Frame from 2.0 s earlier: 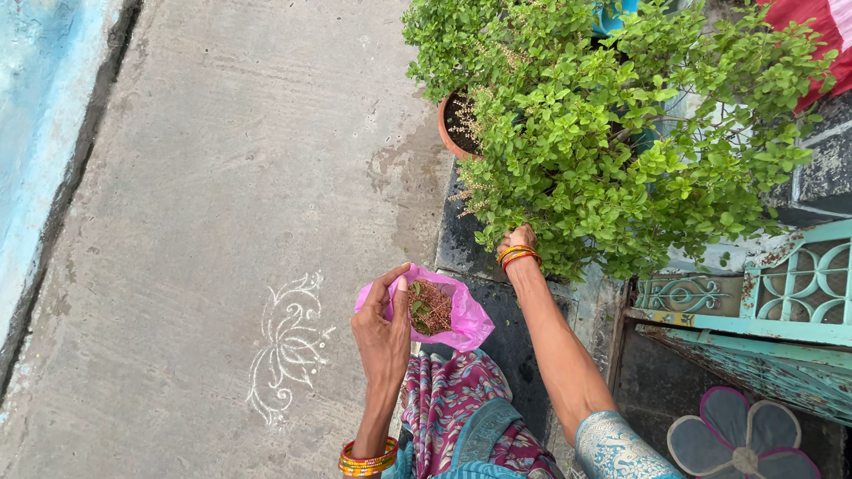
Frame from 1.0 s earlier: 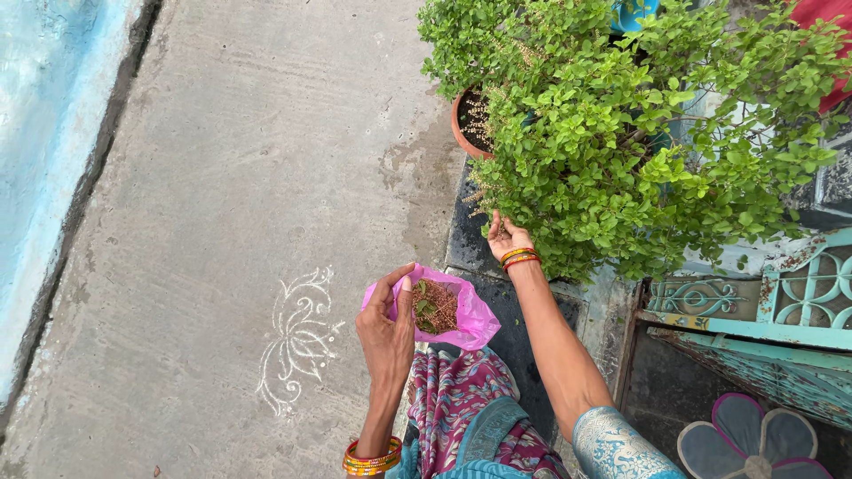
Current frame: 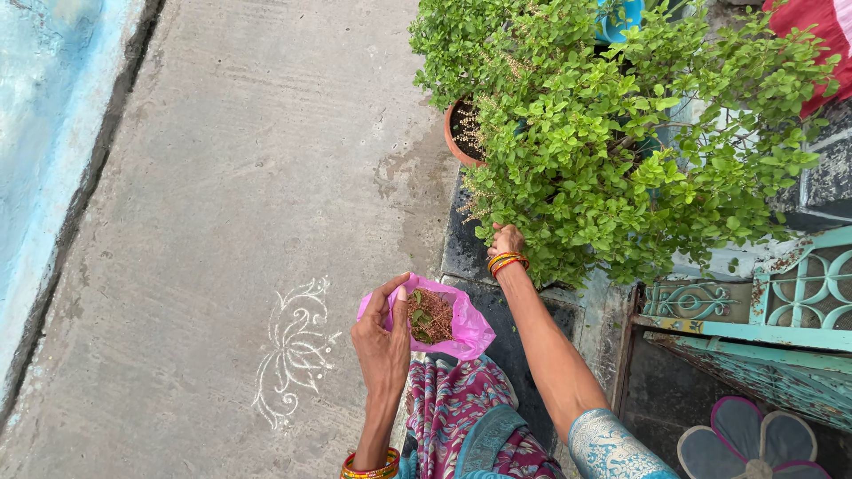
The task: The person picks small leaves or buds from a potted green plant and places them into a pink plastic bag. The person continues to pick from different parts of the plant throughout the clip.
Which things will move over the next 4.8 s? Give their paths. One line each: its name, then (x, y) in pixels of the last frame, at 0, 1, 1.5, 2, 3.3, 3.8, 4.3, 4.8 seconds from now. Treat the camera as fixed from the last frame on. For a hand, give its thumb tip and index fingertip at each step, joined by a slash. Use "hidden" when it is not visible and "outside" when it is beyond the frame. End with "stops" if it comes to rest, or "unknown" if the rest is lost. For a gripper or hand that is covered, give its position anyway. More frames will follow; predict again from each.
pink plastic bag: (430, 317) (430, 316) (433, 317) (434, 318) (416, 312) stops
left hand: (403, 292)/(405, 278) (403, 291)/(406, 277) (406, 291)/(408, 277) (408, 291)/(411, 277) (388, 288)/(390, 274) (382, 286)/(385, 272) (390, 285)/(394, 272) (392, 284)/(395, 270)
right hand: (505, 228)/(497, 224) (530, 240)/(523, 234) (511, 240)/(503, 237) (533, 247)/(524, 248) (487, 198)/(485, 216) (497, 198)/(491, 202) (508, 218)/(503, 213) (512, 215)/(505, 213)

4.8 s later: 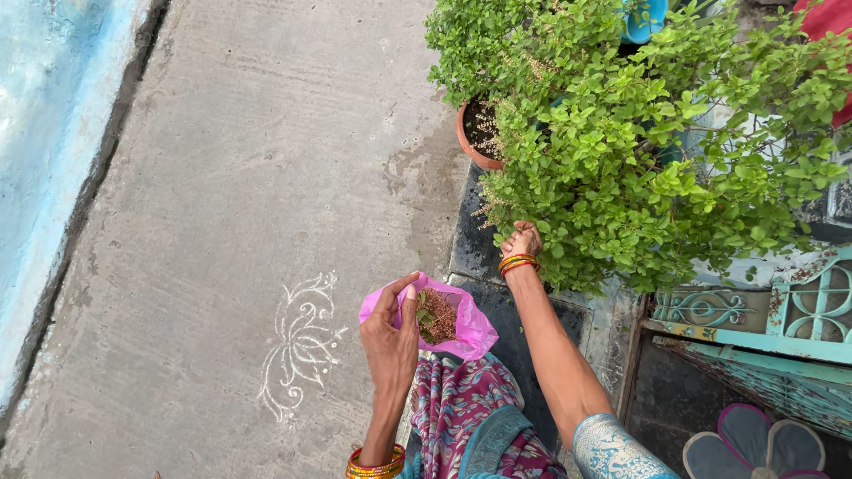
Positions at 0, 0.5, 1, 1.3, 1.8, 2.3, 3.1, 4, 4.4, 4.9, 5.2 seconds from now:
pink plastic bag: (434, 317) (428, 304) (428, 322) (441, 307) (435, 311) (434, 308) (424, 308) (432, 307) (436, 316) (445, 328) (443, 336)
left hand: (412, 287)/(415, 272) (413, 290)/(411, 272) (408, 291)/(406, 274) (408, 293)/(408, 276) (407, 287)/(407, 274) (407, 285)/(407, 270) (395, 290)/(393, 275) (405, 286)/(405, 272) (408, 295)/(408, 279) (416, 307)/(416, 292) (415, 315)/(415, 298)
right hand: (528, 219)/(521, 216) (422, 309)/(423, 294) (425, 319)/(416, 304) (504, 214)/(499, 209) (514, 205)/(513, 200) (508, 186)/(506, 202) (506, 190)/(502, 194) (518, 212)/(506, 205) (534, 215)/(525, 210) (528, 217)/(521, 213) (519, 227)/(511, 218)

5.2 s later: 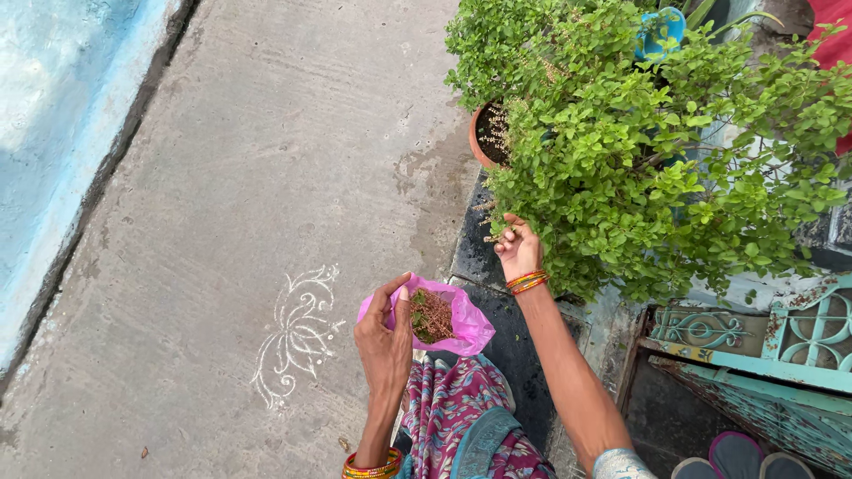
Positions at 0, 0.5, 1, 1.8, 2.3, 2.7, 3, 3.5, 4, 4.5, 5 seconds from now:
pink plastic bag: (430, 315) (425, 294) (437, 297) (470, 243) (513, 212) (520, 191) (498, 179) (478, 172) stops
left hand: (404, 292)/(406, 277) (407, 290)/(405, 273) (425, 279)/(427, 262) (450, 219)/(450, 200) (489, 174)/(490, 156) (495, 149)/(498, 136) (483, 147)/(485, 136) (476, 142)/(482, 134) (475, 132)/(481, 122) (463, 134)/(469, 128) (469, 135)/(471, 129)
right hand: (516, 226)/(509, 217) (425, 322)/(405, 304) (424, 303)/(418, 298) (463, 262)/(451, 236) (520, 204)/(515, 187) (604, 151)/(612, 138) (599, 125)/(597, 120) (557, 243)/(556, 226) (564, 181)/(565, 178) (570, 189)/(571, 186) (594, 201)/(598, 197)

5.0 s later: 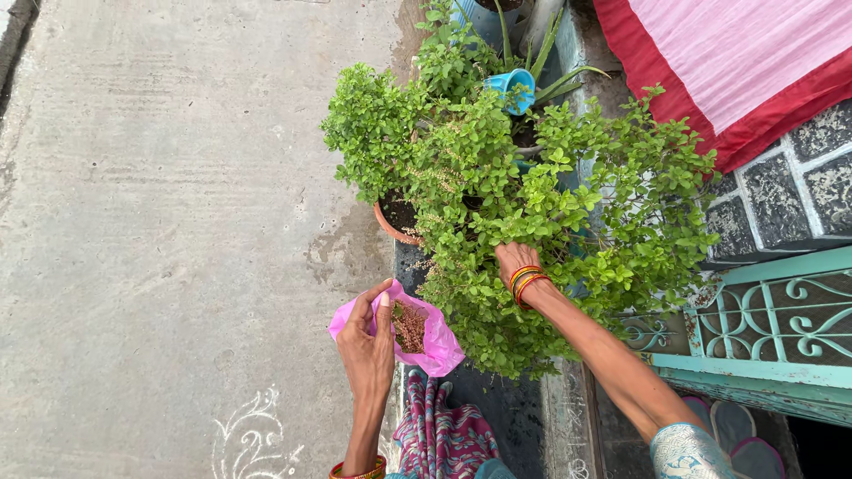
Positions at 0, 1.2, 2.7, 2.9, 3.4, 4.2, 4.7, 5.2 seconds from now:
right hand: (508, 267)/(510, 263) (507, 268)/(510, 264) (443, 281)/(439, 260) (452, 243)/(444, 240) (467, 294)/(463, 282) (481, 265)/(491, 260) (492, 267)/(499, 262) (486, 274)/(493, 272)

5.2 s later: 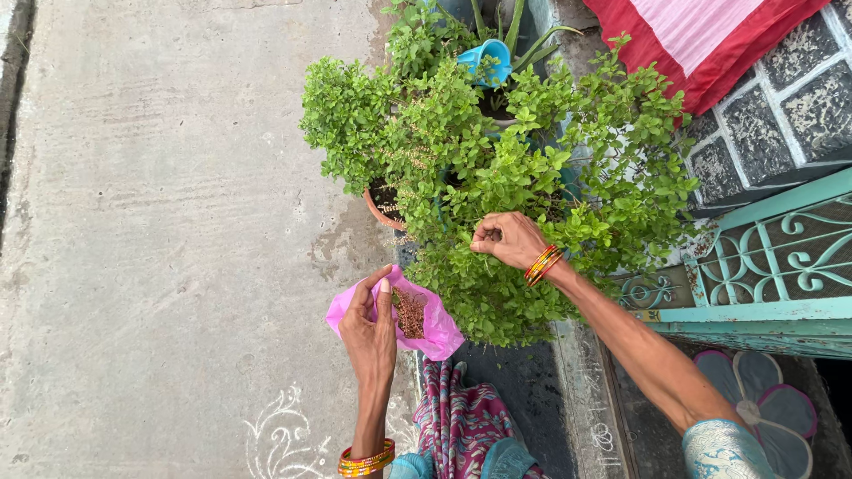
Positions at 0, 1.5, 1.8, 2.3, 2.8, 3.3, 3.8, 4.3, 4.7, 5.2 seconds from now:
pink plastic bag: (402, 314) (409, 321) (407, 319) (411, 311) (412, 312) (413, 313) (420, 307) (424, 303) (402, 302) (406, 298)
right hand: (474, 249)/(482, 247) (449, 230)/(452, 225) (441, 223)/(450, 216) (454, 212)/(461, 213) (447, 219)/(455, 212) (445, 221)/(450, 218) (461, 238)/(471, 239) (468, 270)/(474, 270) (403, 310)/(411, 307) (418, 317)/(405, 300)

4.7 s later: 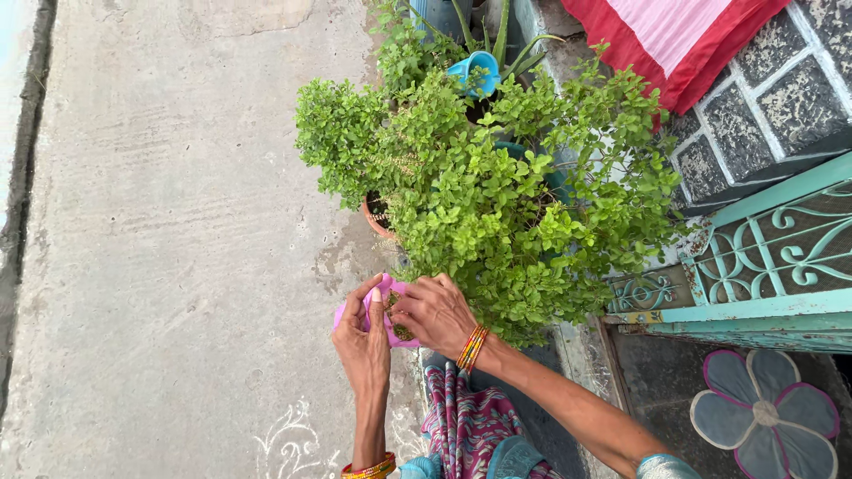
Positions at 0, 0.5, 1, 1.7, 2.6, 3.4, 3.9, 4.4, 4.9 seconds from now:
pink plastic bag: (391, 313) (395, 308) (396, 302) (413, 255) (413, 260) (419, 269) stops
left hand: (378, 291)/(378, 276) (373, 287)/(374, 270) (375, 273)/(374, 258) (385, 240)/(376, 224) (388, 246)/(377, 230) (389, 257)/(381, 245) (389, 260)/(381, 246) (388, 265)/(382, 252) (395, 257)/(388, 244)
right hand: (394, 320)/(403, 316) (406, 327)/(391, 310) (498, 172)/(504, 164) (451, 166)/(439, 155) (471, 175)/(466, 172) (439, 163)/(435, 164) (443, 180)/(439, 176) (453, 158)/(450, 157) (433, 167)/(438, 172)

